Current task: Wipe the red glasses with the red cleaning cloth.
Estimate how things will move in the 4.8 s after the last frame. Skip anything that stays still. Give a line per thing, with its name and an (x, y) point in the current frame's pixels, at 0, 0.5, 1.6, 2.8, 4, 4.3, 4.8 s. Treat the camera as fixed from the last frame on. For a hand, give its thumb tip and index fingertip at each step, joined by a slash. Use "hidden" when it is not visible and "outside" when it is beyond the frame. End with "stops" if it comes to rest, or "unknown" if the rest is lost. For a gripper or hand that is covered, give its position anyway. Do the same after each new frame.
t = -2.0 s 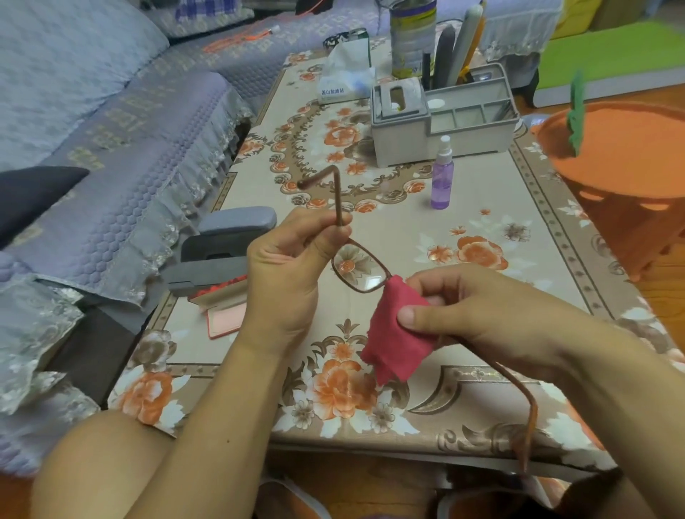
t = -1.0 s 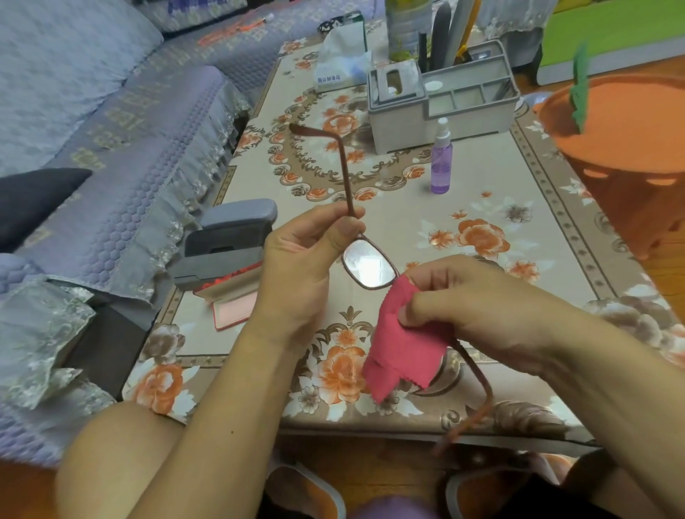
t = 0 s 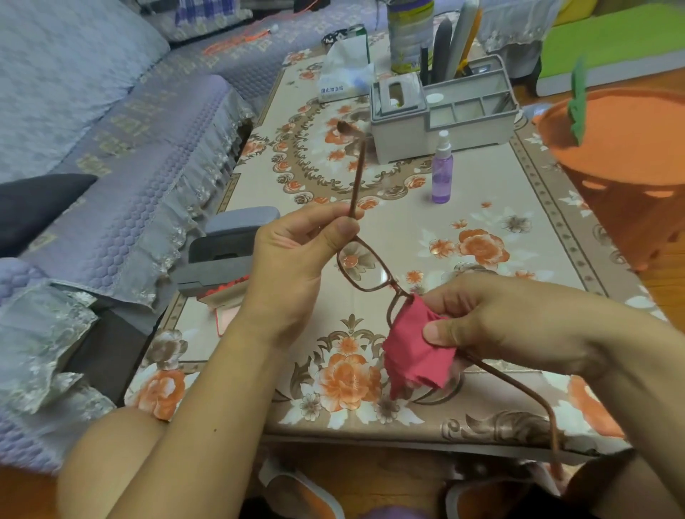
red-framed glasses: (397, 289) (396, 294) (386, 286) (393, 291) (384, 272) (401, 285) (419, 336)
red cleaning cloth: (417, 347) (407, 357) (505, 227) (408, 329) (397, 314) (408, 332) (406, 319)
left hand: (358, 219)/(364, 204) (364, 229)/(366, 214) (334, 235)/(338, 225) (359, 226)/(363, 214) (348, 202)/(349, 192) (366, 218)/(371, 209) (398, 252)/(404, 243)
right hand: (417, 339)/(410, 352) (399, 333)/(394, 359) (496, 210)/(483, 224) (417, 345)/(383, 338) (413, 318)/(377, 322) (398, 331)/(392, 339) (397, 305)/(384, 326)

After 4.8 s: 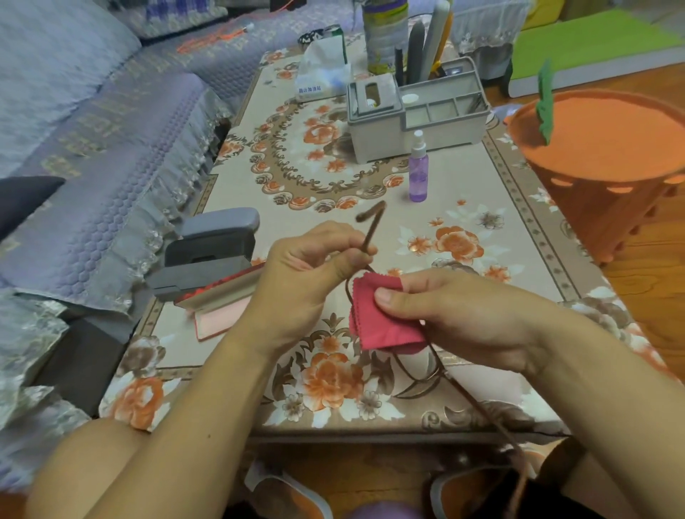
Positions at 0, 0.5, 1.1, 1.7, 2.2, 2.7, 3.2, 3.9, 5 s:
red-framed glasses: (395, 332) (398, 340) (410, 337) (403, 352) (413, 341) (370, 296) (382, 297) (374, 309) (243, 319)
red cleaning cloth: (383, 316) (374, 333) (376, 317) (374, 326) (374, 319) (444, 282) (403, 361) (394, 374) (423, 311)
left hand: (372, 251)/(379, 242) (389, 261)/(393, 251) (380, 271)/(387, 259) (372, 279)/(380, 271) (376, 276)/(377, 268) (319, 238)/(325, 228) (338, 229)/(340, 215) (334, 241)/(338, 228) (184, 301)/(172, 289)
right hand: (374, 302)/(362, 324) (388, 339)/(364, 325) (383, 318)/(359, 292) (378, 322)/(366, 296) (370, 300)/(368, 280) (454, 261)/(428, 268) (413, 361)/(373, 326) (400, 373)/(364, 344) (424, 294)/(412, 290)

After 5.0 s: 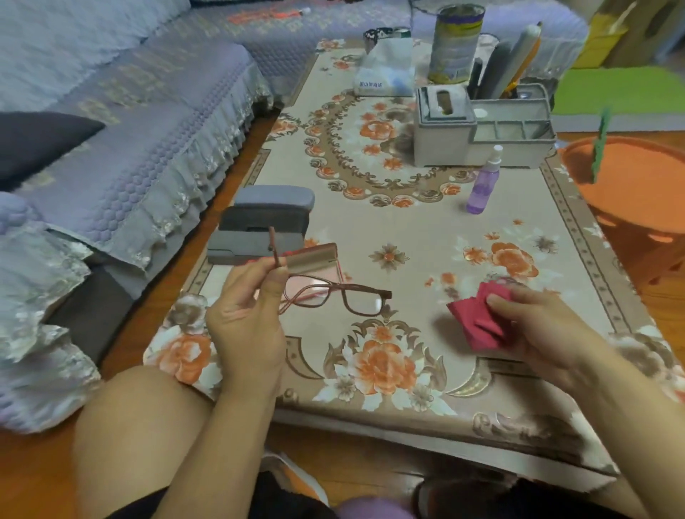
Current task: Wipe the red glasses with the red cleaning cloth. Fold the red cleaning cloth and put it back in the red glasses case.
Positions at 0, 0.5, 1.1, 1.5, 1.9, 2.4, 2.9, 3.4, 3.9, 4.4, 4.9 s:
red-framed glasses: (337, 292) (326, 302) (354, 328) (353, 334) (355, 349) (366, 328) (434, 318) (388, 303) (394, 309) (359, 289) (359, 289)
red cleaning cloth: (482, 318) (421, 325) (440, 338) (437, 349) (423, 337) (408, 324) (420, 329) (431, 333) (450, 347) (429, 352) (353, 326)
left hand: (281, 265)/(280, 250) (286, 289)/(276, 274) (330, 342)/(336, 329) (333, 334)/(337, 324) (338, 343)/(339, 344) (308, 271)/(315, 260) (321, 286)/(333, 274) (323, 318)/(339, 309) (336, 320)/(351, 313) (383, 335)/(400, 328) (357, 341)/(367, 290)
right hand: (486, 302)/(473, 296) (400, 296)/(392, 300) (417, 314)/(418, 326) (412, 316)/(422, 336) (384, 348)/(378, 338) (398, 322)/(388, 328) (470, 317)/(456, 319) (413, 319)/(407, 328) (424, 317)/(436, 333) (440, 319)/(422, 297) (368, 341)/(362, 312)

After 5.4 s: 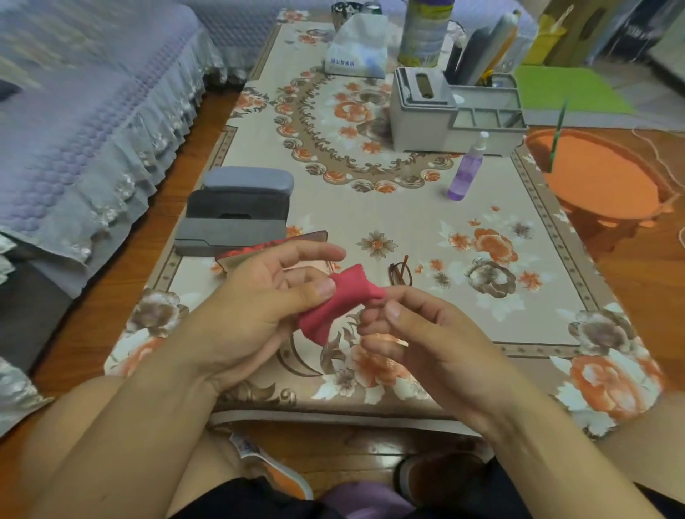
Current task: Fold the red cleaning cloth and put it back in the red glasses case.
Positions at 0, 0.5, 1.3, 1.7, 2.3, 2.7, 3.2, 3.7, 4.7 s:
red cleaning cloth: (338, 302) (343, 323) (338, 317) (343, 319) (340, 324) (350, 356) (355, 376) (335, 331) (310, 331)
left hand: (341, 291)/(348, 259) (322, 308)/(313, 254) (263, 271)/(291, 300) (278, 283)/(274, 279) (279, 314)/(272, 305) (351, 334)/(354, 321) (365, 359)/(383, 304) (333, 317)/(332, 303) (315, 327)/(303, 304)
right hand: (379, 313)/(364, 308) (371, 315)/(377, 306) (367, 273)/(397, 287) (393, 272)/(395, 279) (432, 278)/(413, 283) (361, 312)/(361, 285) (348, 342)/(350, 296) (357, 333)/(363, 324) (347, 343)/(347, 315)

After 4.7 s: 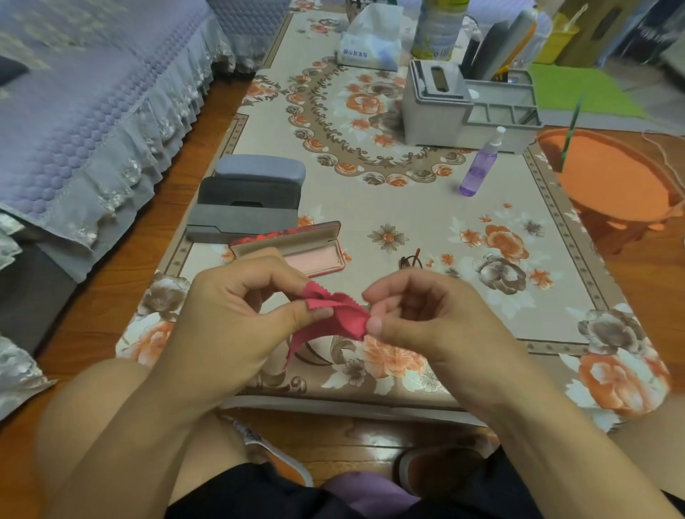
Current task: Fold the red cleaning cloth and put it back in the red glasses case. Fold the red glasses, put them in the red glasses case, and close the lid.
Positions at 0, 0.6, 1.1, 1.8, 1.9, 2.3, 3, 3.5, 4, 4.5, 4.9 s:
red-framed glasses: (412, 264) (412, 264) (412, 264) (412, 264) (412, 264) (412, 264) (412, 264) (412, 264) (420, 294) (435, 295) (362, 286)
red cleaning cloth: (330, 318) (342, 316) (325, 312) (289, 293) (290, 287) (292, 274) (282, 266) (295, 266) stops
left hand: (337, 313)/(325, 290) (309, 271)/(328, 276) (280, 297)/(276, 266) (233, 289)/(240, 285) (231, 288)/(250, 282) (240, 283)/(256, 275) (245, 279)/(263, 267) (254, 278)/(257, 268) (386, 296)/(392, 295) (419, 305)/(425, 307) (356, 292)/(356, 291)
right hand: (365, 331)/(366, 303) (380, 288)/(340, 280) (363, 320)/(362, 308) (355, 282)/(339, 288) (352, 273)/(336, 278) (342, 260)/(327, 257) (332, 257)/(317, 254) (366, 286)/(362, 279) (410, 335)/(431, 312) (435, 323)/(435, 318) (356, 339)/(358, 332)

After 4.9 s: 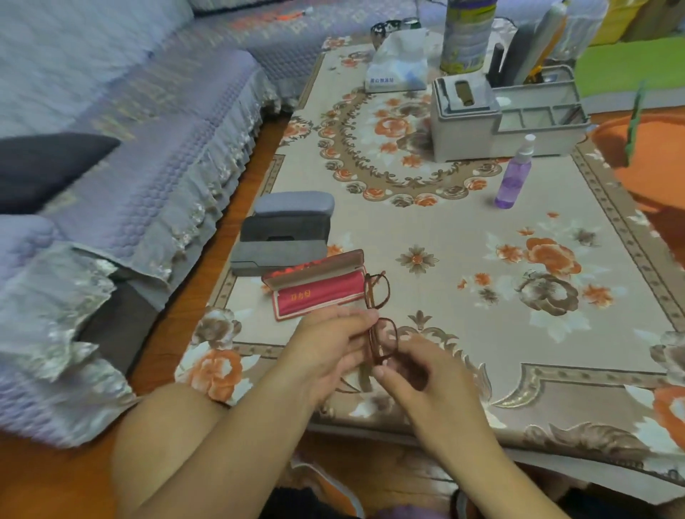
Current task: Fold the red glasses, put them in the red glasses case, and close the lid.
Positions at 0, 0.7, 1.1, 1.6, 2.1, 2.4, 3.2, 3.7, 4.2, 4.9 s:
red-framed glasses: (378, 315) (325, 285) (324, 290) (317, 291) (317, 291) (317, 291) hidden hidden hidden hidden
red glasses case: (317, 284) (317, 284) (317, 284) (312, 284) (310, 284) (306, 285) (306, 290) (308, 164) (293, 175) (298, 177)
left hand: (377, 320)/(378, 318) (318, 285)/(322, 278) (316, 287)/(313, 284) (289, 307)/(262, 282) (283, 302)/(264, 263) (276, 301)/(268, 262) (292, 307)/(281, 268) (240, 228)/(226, 211) (251, 231)/(235, 216) (405, 233)/(404, 207)
right hand: (375, 368)/(378, 361) (396, 363)/(385, 363) (400, 355)/(385, 360) (351, 250)/(354, 222) (351, 256)/(345, 242) (348, 247)/(337, 250) (344, 311)/(338, 272) (341, 195)/(344, 178) (320, 174)/(315, 172) (486, 228)/(488, 212)

